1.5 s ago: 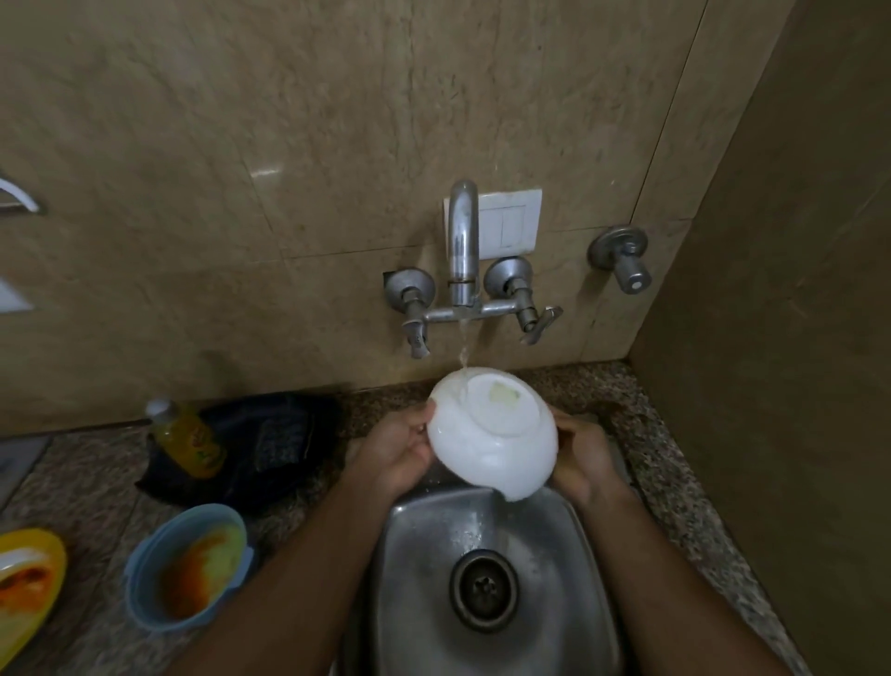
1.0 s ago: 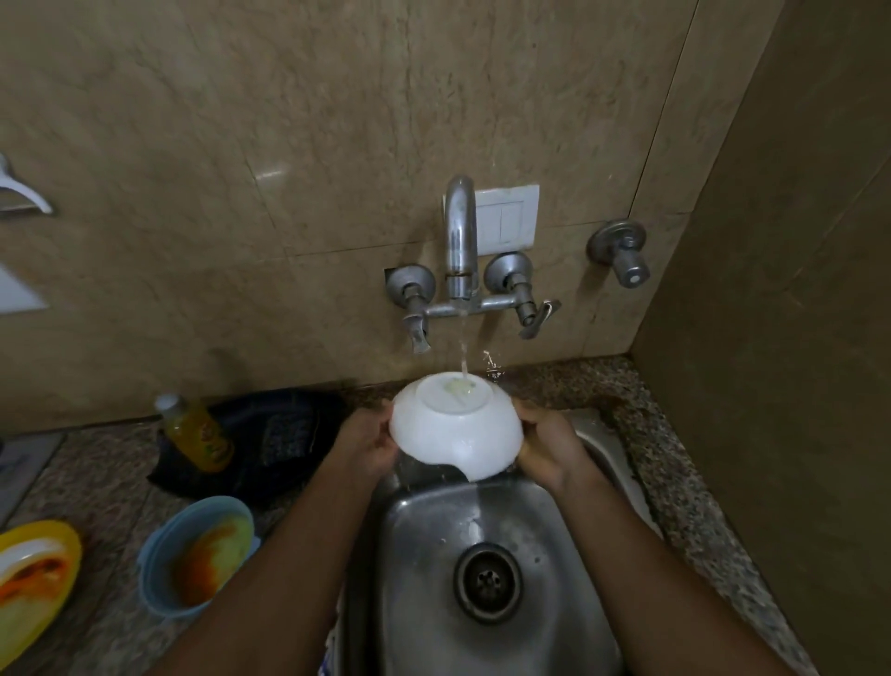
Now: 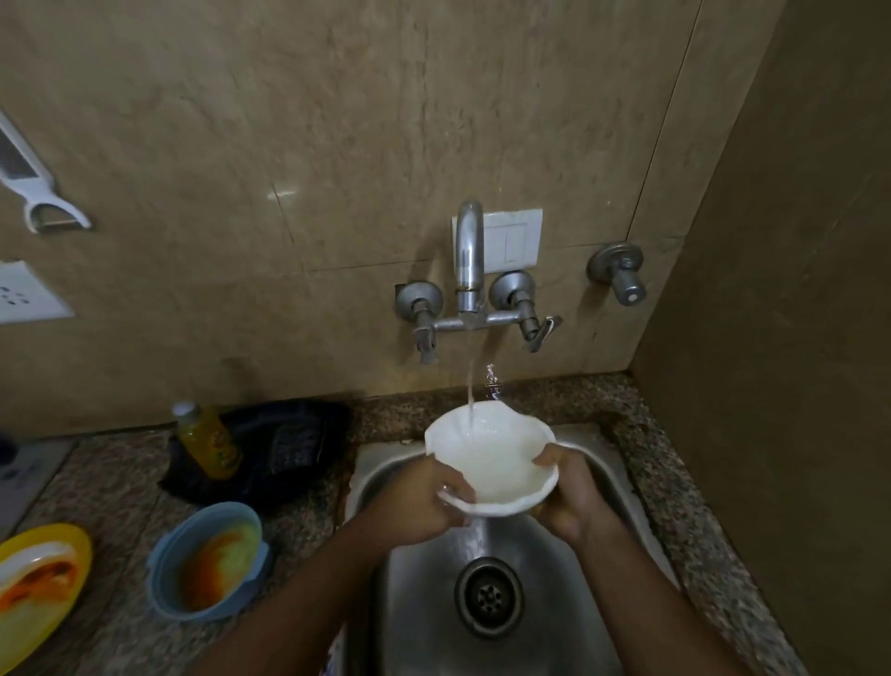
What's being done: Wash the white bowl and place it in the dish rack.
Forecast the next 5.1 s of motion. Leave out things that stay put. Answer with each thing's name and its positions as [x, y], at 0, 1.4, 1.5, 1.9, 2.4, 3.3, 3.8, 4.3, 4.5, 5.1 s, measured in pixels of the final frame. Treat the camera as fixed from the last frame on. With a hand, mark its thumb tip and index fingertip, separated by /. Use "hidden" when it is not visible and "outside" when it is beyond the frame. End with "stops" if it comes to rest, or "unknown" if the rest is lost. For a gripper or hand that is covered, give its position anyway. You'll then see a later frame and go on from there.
white bowl: [490, 457] [483, 467] [473, 468] [463, 489] [455, 494] [457, 464] [457, 480] [440, 496] [367, 521] outside
left hand: [469, 519]/[473, 498] [440, 444]/[440, 423] [428, 444]/[429, 421] [424, 474]/[423, 436] [396, 489]/[400, 470] [389, 466]/[390, 457] [401, 490]/[405, 465] [377, 521]/[374, 500] [297, 524]/[303, 497] outside
right hand: [527, 454]/[511, 435] [533, 357]/[535, 350] [528, 413]/[520, 401] [527, 466]/[517, 448] [525, 479]/[512, 452] [541, 465]/[521, 423] [533, 484]/[519, 443] [512, 501]/[491, 461] [443, 528]/[420, 492] [31, 512]/[27, 501]

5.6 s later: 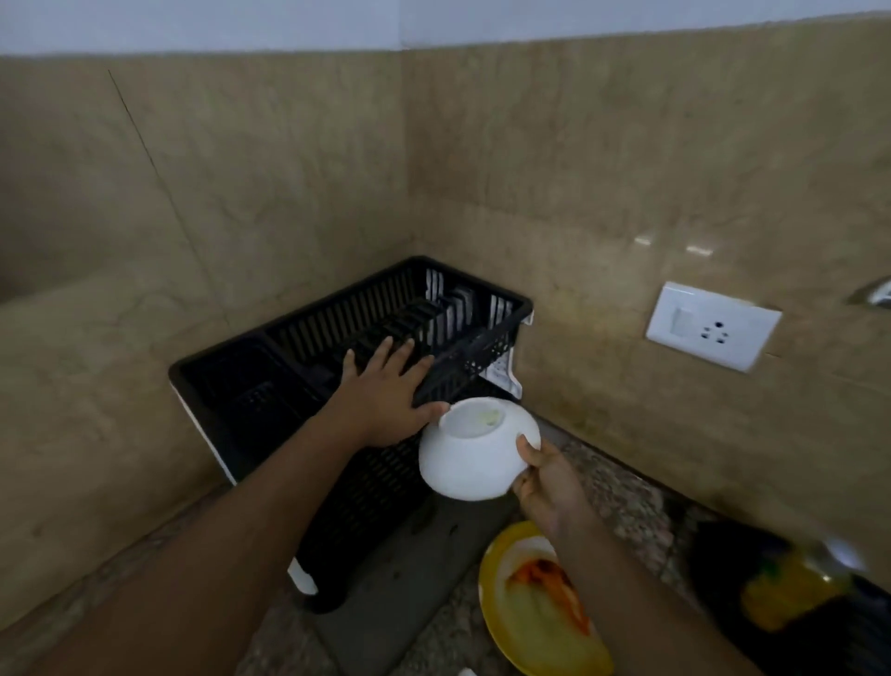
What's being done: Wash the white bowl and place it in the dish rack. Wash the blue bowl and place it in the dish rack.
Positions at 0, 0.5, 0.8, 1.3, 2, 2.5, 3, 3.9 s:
white bowl: [479, 447] [443, 416] [439, 426] [435, 435] [450, 423] stops
left hand: [448, 401]/[428, 350] [437, 388]/[425, 349] [437, 386]/[427, 352] [438, 386]/[428, 348] [463, 424]/[446, 386] outside outside outside
right hand: [515, 437]/[509, 428] [459, 387]/[456, 383] [456, 389]/[457, 394] [419, 413]/[453, 393] [545, 467]/[538, 460] outside outside outside

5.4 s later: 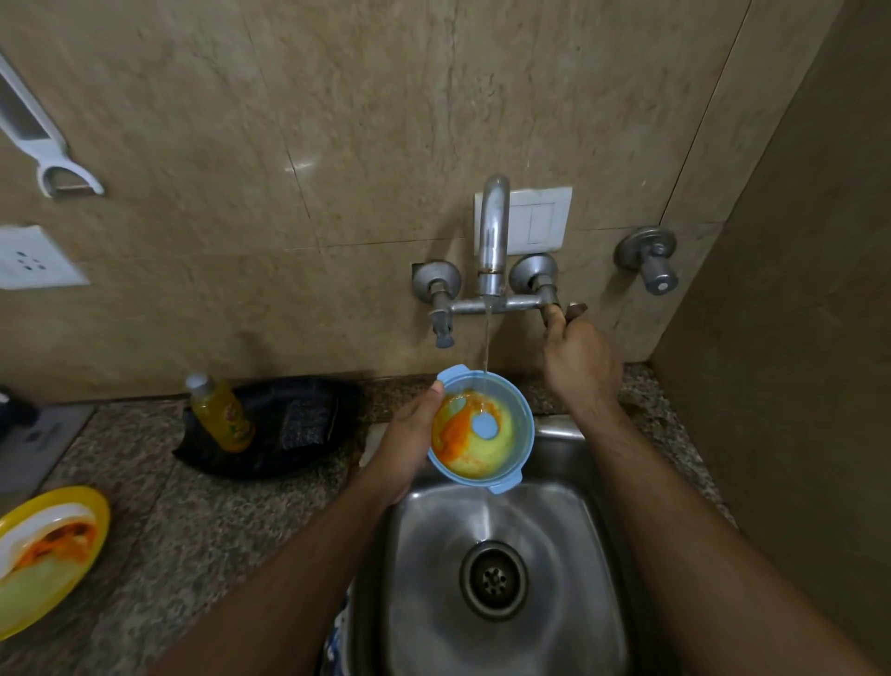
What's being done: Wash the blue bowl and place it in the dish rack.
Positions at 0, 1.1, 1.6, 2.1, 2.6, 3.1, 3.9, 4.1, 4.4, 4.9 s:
blue plastic bowl: [480, 429] [501, 432] [493, 434] [485, 423] [460, 415] [457, 439] [500, 441] [496, 432] [495, 432] [509, 435]
left hand: [439, 384]/[462, 396] [471, 389]/[487, 403] [481, 402]/[483, 381] [476, 395]/[469, 369] [468, 434]/[454, 383] [456, 408]/[451, 388] [475, 394]/[495, 413] [477, 384]/[487, 390] [467, 382]/[486, 397] [493, 380]/[506, 390]
right hand: [558, 302]/[559, 332] [471, 472]/[447, 436] [487, 476]/[478, 449] [469, 485]/[473, 428] [532, 454]/[518, 452] [535, 437]/[523, 429] [532, 450]/[518, 448] [546, 431]/[556, 408] [541, 426]/[530, 417] [478, 430]/[472, 416]

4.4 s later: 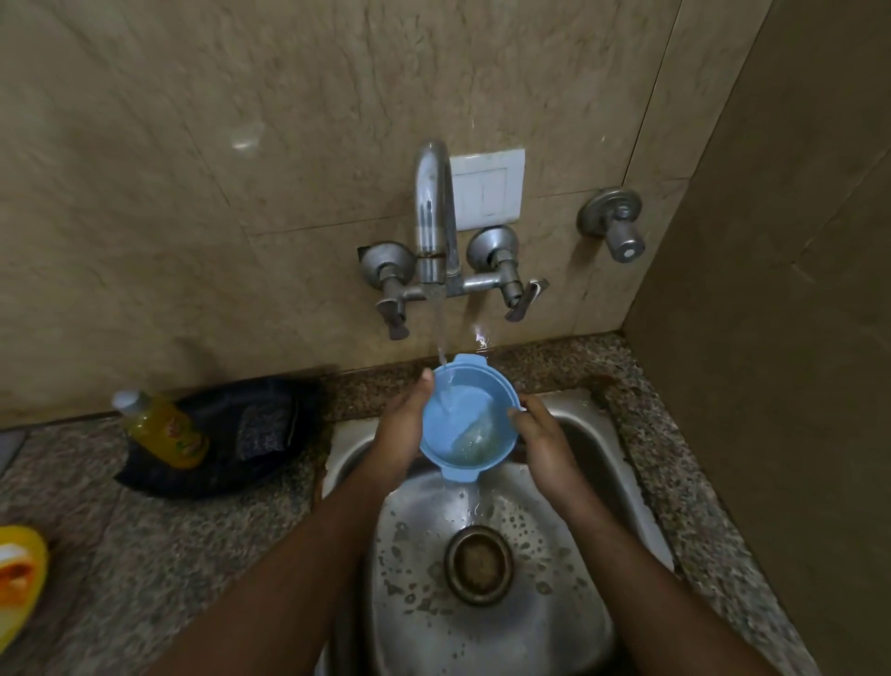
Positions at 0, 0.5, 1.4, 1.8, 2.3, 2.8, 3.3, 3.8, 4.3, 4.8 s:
blue plastic bowl: [469, 417] [484, 419] [464, 430] [406, 440] [409, 443] [470, 428] [467, 399] [477, 415] [474, 420] [475, 405]
left hand: [429, 373]/[452, 386] [456, 369]/[471, 377] [440, 386]/[455, 396] [415, 459]/[390, 406] [413, 478]/[404, 421] [445, 382]/[460, 400] [442, 354]/[456, 371] [445, 368]/[460, 388] [443, 375]/[461, 389] [457, 350]/[468, 370]
right hand: [511, 412]/[498, 404] [444, 423]/[438, 408] [438, 458]/[430, 430] [500, 450]/[477, 449] [483, 459]/[472, 456] [469, 429]/[458, 423] [437, 482]/[416, 407] [448, 476]/[438, 401] [459, 477]/[436, 417] [470, 475]/[425, 410]

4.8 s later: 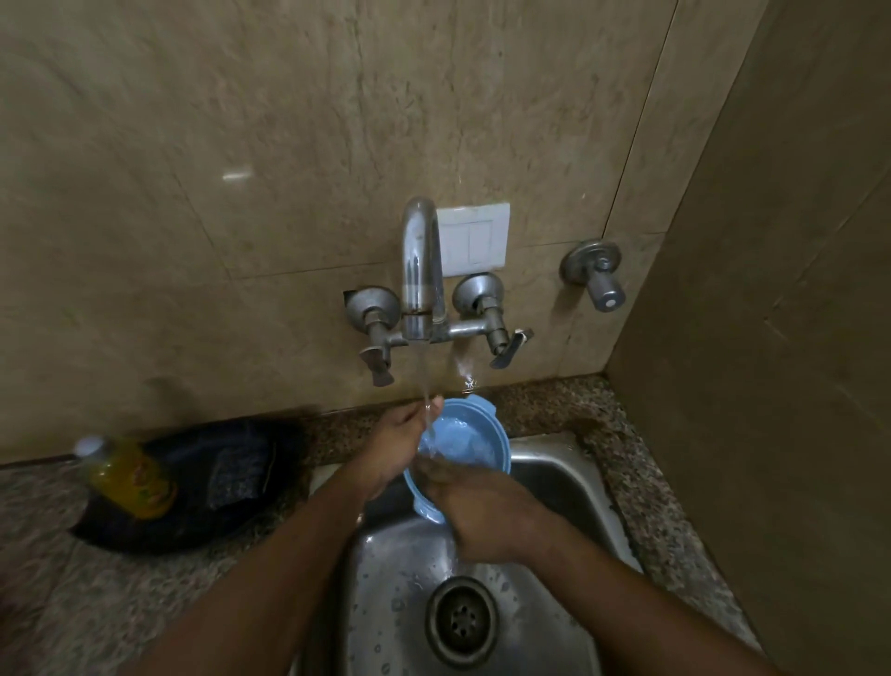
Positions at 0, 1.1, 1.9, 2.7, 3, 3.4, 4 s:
blue plastic bowl: [459, 453] [451, 469] [448, 472] [446, 481] [438, 481] stops
left hand: [442, 396]/[453, 416] [436, 429]/[438, 422] [438, 430]/[444, 426] [449, 443]/[443, 437] [445, 441]/[438, 433] [419, 448]/[419, 429] [432, 436]/[436, 449]
right hand: [454, 527]/[409, 458] [417, 527]/[433, 445] [439, 540]/[424, 494] [419, 550]/[399, 502] [431, 557]/[414, 526] [381, 511]/[379, 482] [431, 549]/[413, 506]

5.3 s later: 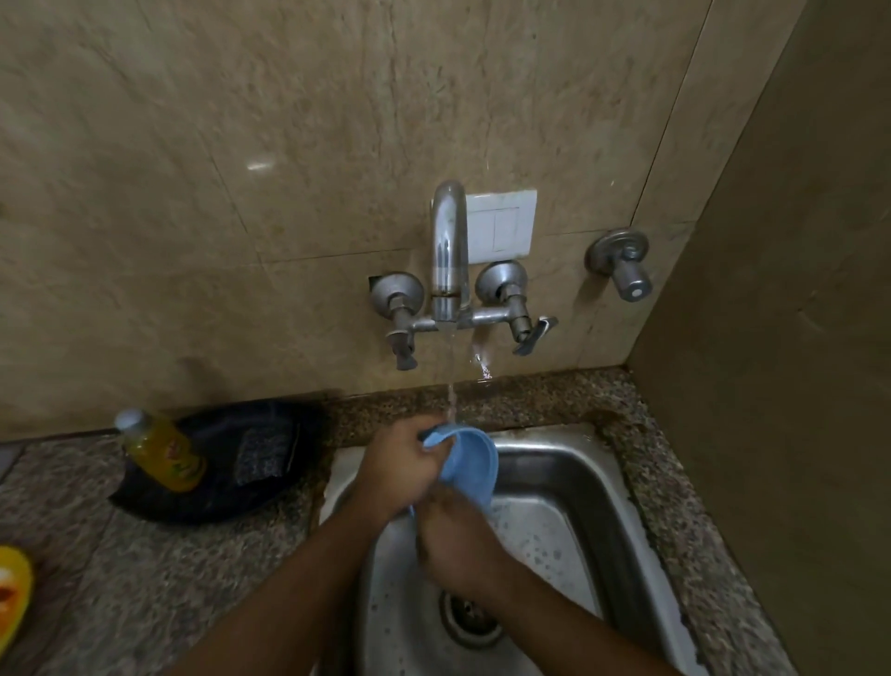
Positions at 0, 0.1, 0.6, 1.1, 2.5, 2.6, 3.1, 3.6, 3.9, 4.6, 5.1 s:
blue plastic bowl: [458, 470] [447, 468] [447, 477] [445, 480] [462, 475] [461, 458] [469, 467] [486, 453] [477, 453] [467, 466] [473, 446]
left hand: [446, 436]/[451, 416] [432, 437]/[443, 411] [432, 443]/[449, 430] [441, 452]/[442, 443] [434, 475]/[435, 457] [421, 439]/[433, 444] [433, 425]/[457, 436] [449, 418]/[468, 424] [447, 419]/[463, 417] [435, 421]/[455, 437] [423, 418]/[437, 434]
right hand: [427, 532]/[410, 501] [441, 543]/[423, 501] [432, 549]/[416, 516] [453, 540]/[441, 505] [489, 485]/[477, 482] [491, 467]/[479, 478] [502, 444]/[495, 434] [451, 456]/[452, 454] [454, 470]/[451, 465] [469, 502]/[450, 482] [509, 438]/[499, 429]

